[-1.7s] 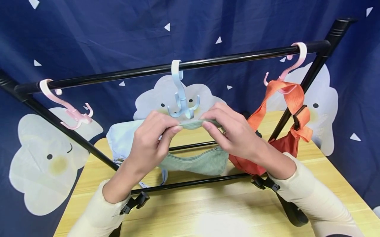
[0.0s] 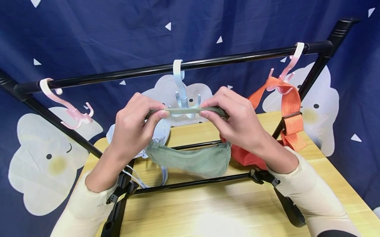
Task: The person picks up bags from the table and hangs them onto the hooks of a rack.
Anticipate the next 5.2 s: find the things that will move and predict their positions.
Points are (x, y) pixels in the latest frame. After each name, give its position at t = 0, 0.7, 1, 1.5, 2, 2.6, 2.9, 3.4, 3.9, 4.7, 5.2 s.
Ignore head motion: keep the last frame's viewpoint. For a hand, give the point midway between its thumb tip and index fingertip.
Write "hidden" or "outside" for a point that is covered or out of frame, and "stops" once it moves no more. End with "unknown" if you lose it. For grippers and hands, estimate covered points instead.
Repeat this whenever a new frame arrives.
green corduroy shoulder bag: (191, 159) (188, 148) (190, 146) (189, 145) (194, 148) (198, 153) (200, 156) (203, 157) (204, 160) stops
left hand: (165, 110) (166, 99) (167, 98) (167, 101) (168, 108) (171, 115) (173, 117) (174, 120) (177, 123) (176, 126) (171, 127)
right hand: (200, 111) (200, 102) (199, 103) (199, 105) (201, 110) (203, 113) (206, 113) (208, 114) (210, 115) (213, 117) (215, 116)

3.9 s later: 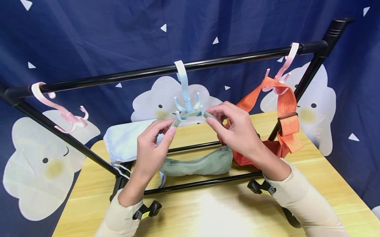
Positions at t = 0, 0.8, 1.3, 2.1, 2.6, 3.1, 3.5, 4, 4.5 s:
left hand: (173, 125) (172, 128) (167, 129) (161, 132) (156, 138) (149, 146) (146, 151) (143, 156) (139, 162)
right hand: (206, 117) (210, 118) (211, 118) (209, 125) (199, 138) (184, 151) (174, 162) (166, 171) (161, 177)

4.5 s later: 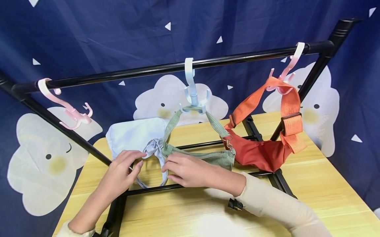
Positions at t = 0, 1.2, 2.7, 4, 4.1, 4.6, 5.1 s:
left hand: (142, 160) (142, 176) (140, 186) (137, 178) (137, 177) (136, 173) (137, 173)
right hand: (164, 175) (162, 179) (160, 183) (157, 169) (158, 168) (160, 161) (155, 160)

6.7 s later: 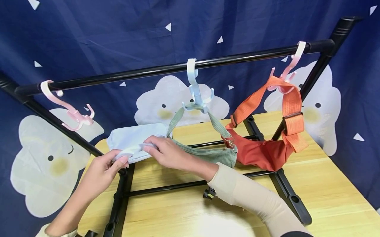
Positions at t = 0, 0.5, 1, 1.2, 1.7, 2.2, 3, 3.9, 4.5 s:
light blue shoulder bag: (136, 142) (136, 145) (134, 148) (134, 149) (137, 152) (138, 155) (140, 159) (134, 155) (133, 152)
left hand: (126, 160) (119, 156) (115, 153) (113, 151) (108, 148) (100, 143) (83, 130) (54, 118) (43, 113)
right hand: (142, 148) (138, 145) (134, 140) (133, 138) (129, 134) (124, 130) (112, 121) (95, 111) (87, 108)

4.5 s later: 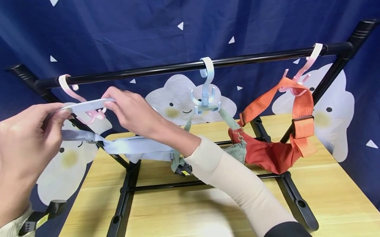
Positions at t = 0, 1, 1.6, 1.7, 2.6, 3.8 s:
light blue shoulder bag: (142, 148) (144, 147) (145, 148) (145, 149) (147, 154) (150, 157)
left hand: (61, 106) (65, 111) (67, 113) (68, 113) (76, 123) (93, 122)
right hand: (101, 103) (101, 105) (102, 104) (102, 104) (107, 112) (125, 120)

